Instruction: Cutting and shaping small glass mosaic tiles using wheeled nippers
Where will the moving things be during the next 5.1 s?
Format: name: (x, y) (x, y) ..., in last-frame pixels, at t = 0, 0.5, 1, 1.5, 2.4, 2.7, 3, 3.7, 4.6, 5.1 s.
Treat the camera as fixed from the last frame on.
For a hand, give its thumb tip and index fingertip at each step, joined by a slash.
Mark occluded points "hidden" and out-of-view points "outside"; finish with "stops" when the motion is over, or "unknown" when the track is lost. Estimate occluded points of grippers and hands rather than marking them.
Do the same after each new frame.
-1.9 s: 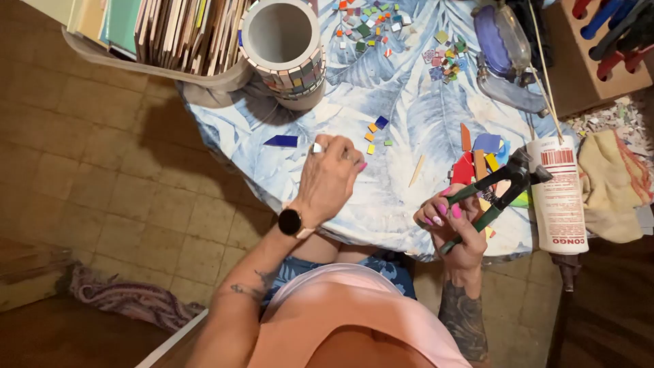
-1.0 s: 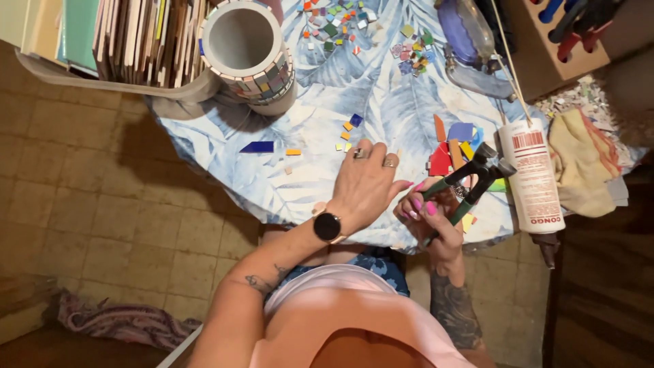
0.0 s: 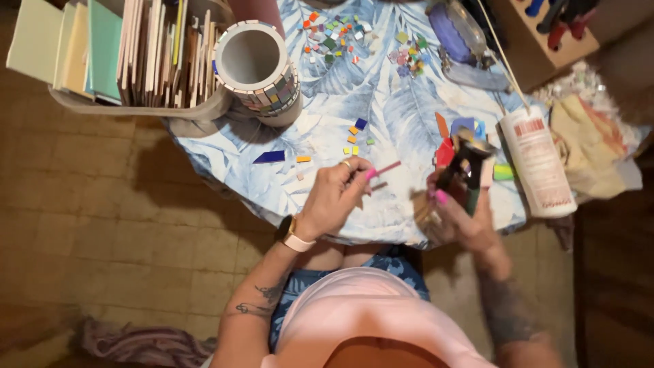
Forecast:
green-handled wheeled nippers: (467, 176) (414, 162) (410, 167) (407, 166) (403, 164) (401, 164) (400, 163) (400, 164) (419, 150) (421, 151)
thin pink tile strip: (385, 170) (358, 169) (355, 169) (350, 167) (357, 160) (354, 161) (350, 161) (350, 162) (346, 152) (341, 132)
left hand: (371, 172)/(374, 176) (346, 164)/(346, 171) (343, 163)/(344, 172) (340, 163)/(348, 154) (345, 156)/(355, 150) (341, 156)/(352, 150) (338, 157)/(349, 150) (339, 159)/(354, 146) (333, 145)/(351, 135) (328, 126)/(343, 114)
right hand: (440, 199)/(437, 178) (447, 182)/(424, 162) (440, 183)/(421, 167) (432, 180)/(432, 178) (431, 187)/(422, 176) (426, 188)/(418, 175) (421, 183)/(416, 173) (423, 183)/(423, 175) (433, 180)/(426, 159) (433, 183)/(426, 158)

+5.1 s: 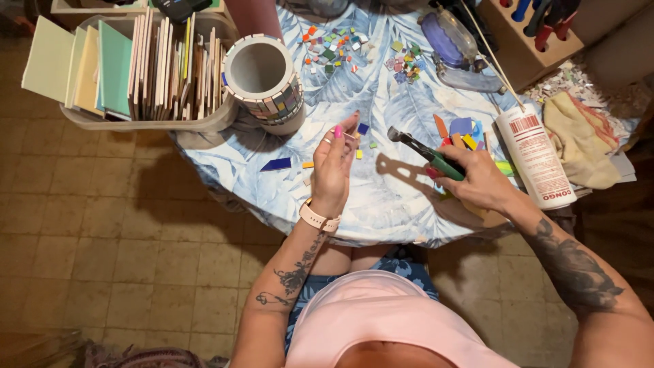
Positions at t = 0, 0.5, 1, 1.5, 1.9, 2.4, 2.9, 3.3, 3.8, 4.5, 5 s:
green-handled wheeled nippers: (425, 152) (413, 155) (408, 161) (408, 162) (406, 161) (405, 163) (428, 152) (437, 165) (517, 158) (558, 165) (515, 162)
thin pink tile strip: (348, 136) (366, 153) (367, 154) (367, 155) (363, 154) (363, 156) (362, 133) (361, 115) stops
light blue tile piece: hidden hidden hidden hidden hidden hidden hidden hidden hidden (440, 179) (411, 177)
left hand: (336, 130)/(349, 119) (353, 150)/(368, 132) (355, 152)/(367, 133) (354, 153)/(369, 134) (353, 151)/(367, 137) (352, 154)/(368, 140) (355, 125)/(361, 111) (333, 175)/(341, 157) (282, 171)/(289, 160) (444, 193)/(437, 170) (435, 181)/(427, 170)
right hand: (438, 182)/(430, 159) (427, 184)/(415, 154) (430, 187)/(414, 159) (429, 187)/(418, 165) (431, 182)/(422, 166) (433, 184)/(429, 172) (429, 189)/(429, 158) (432, 195)/(432, 176) (489, 180)/(486, 174) (520, 182)/(516, 172) (484, 182)/(476, 172)

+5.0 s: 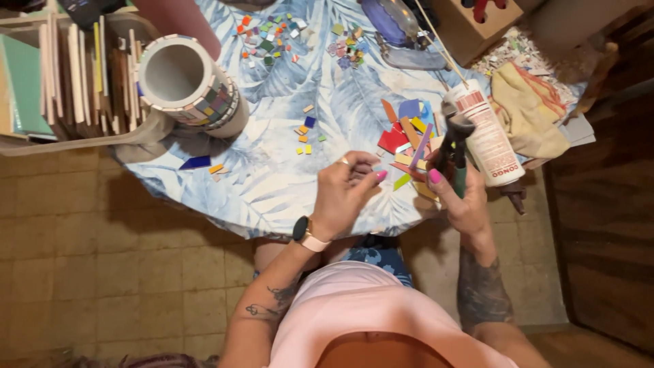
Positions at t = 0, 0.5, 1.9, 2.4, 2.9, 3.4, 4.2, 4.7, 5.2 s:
green-handled wheeled nippers: (455, 146) (378, 165) (363, 169) (367, 175) (381, 164) (384, 155) (389, 167) (374, 168) (375, 169)
light blue tile piece: (359, 169) (324, 171) (303, 169) (317, 175) (327, 170) (353, 171) (333, 176) (318, 180) (318, 182)
left hand: (382, 172)/(375, 161) (312, 164)/(315, 159) (276, 163)/(309, 145) (302, 167)/(326, 152) (320, 168)/(335, 152) (348, 167)/(361, 155) (326, 171)/(333, 183) (308, 173)/(313, 181) (311, 178)/(315, 182)
right hand: (426, 170)/(420, 160) (395, 192)/(382, 164) (385, 193)/(374, 170) (389, 196)/(379, 176) (391, 197)/(385, 168) (359, 186)/(374, 161) (378, 191)/(379, 179) (396, 181)/(376, 162) (396, 181)/(385, 163)

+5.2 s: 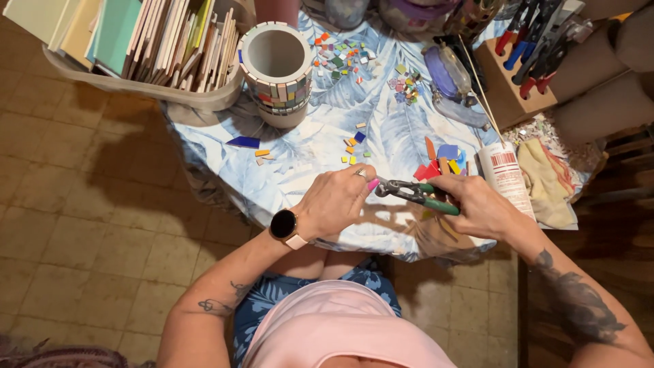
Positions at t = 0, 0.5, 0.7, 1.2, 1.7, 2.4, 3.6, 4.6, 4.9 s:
green-handled wheeled nippers: (416, 194) (418, 196) (420, 197) (424, 202) stops
light blue tile piece: (376, 188) (379, 190) (381, 190) (387, 195) stops
left hand: (374, 182)/(370, 188) (376, 185)/(371, 194) (379, 183)/(373, 196) (385, 188)/(380, 200) (386, 186)/(381, 199) (388, 182)/(377, 195) (390, 183)/(380, 196) (390, 186)/(382, 198) (388, 188)/(380, 199)
right hand: (434, 210)/(426, 192) (436, 212)/(430, 202) (439, 215)/(434, 203) (444, 221)/(442, 209) (443, 218)/(436, 198) (441, 218)/(432, 195) (443, 220)/(432, 196) (444, 219)/(438, 200) (441, 221)/(432, 195)

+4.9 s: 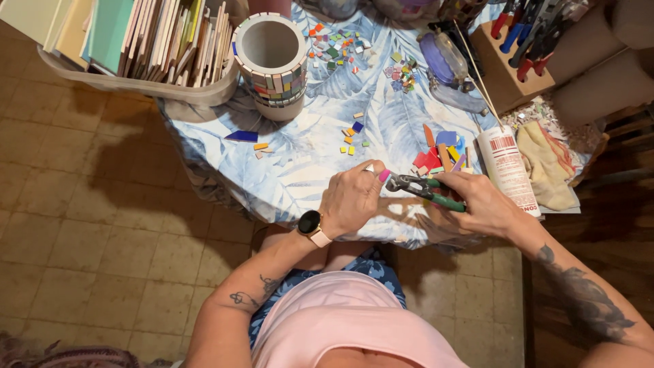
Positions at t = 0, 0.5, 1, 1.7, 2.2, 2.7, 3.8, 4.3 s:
green-handled wheeled nippers: (425, 189) (425, 191) (425, 191) (425, 193) (424, 190) (424, 167) (427, 173) (427, 179)
light blue tile piece: (388, 180) (388, 181) (387, 183) (388, 185) (387, 179) (386, 173) (394, 168) (396, 182)
left hand: (386, 174)/(378, 186) (386, 173)/(380, 186) (384, 178)/(376, 189) (386, 180)/(380, 191) (381, 178)/(374, 190) (377, 157)/(376, 181) (387, 163)/(387, 184) (391, 172)/(383, 194)
right hand: (440, 206)/(431, 181) (441, 211)/(435, 196) (438, 209)/(430, 186) (437, 214)/(430, 195) (433, 213)/(426, 188) (383, 183)/(398, 165) (389, 179)/(396, 164) (392, 188)/(406, 170)

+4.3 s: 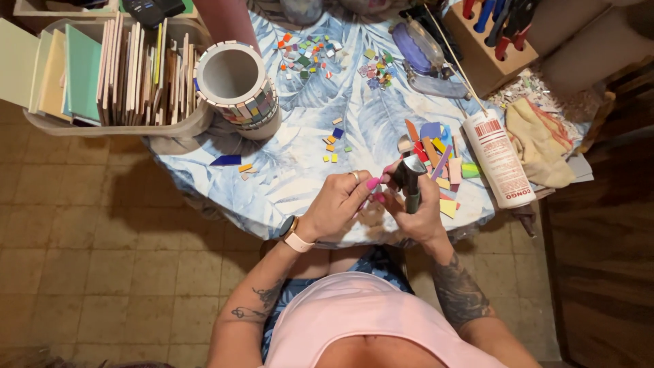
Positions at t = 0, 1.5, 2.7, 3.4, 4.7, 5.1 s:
green-handled wheeled nippers: (410, 180) (408, 187) (415, 193) stops
right hand: (376, 194)/(387, 173) (425, 210)/(421, 191) (429, 212)/(421, 184) (429, 212)/(420, 183) (429, 213)/(422, 191) (434, 216)/(421, 187)

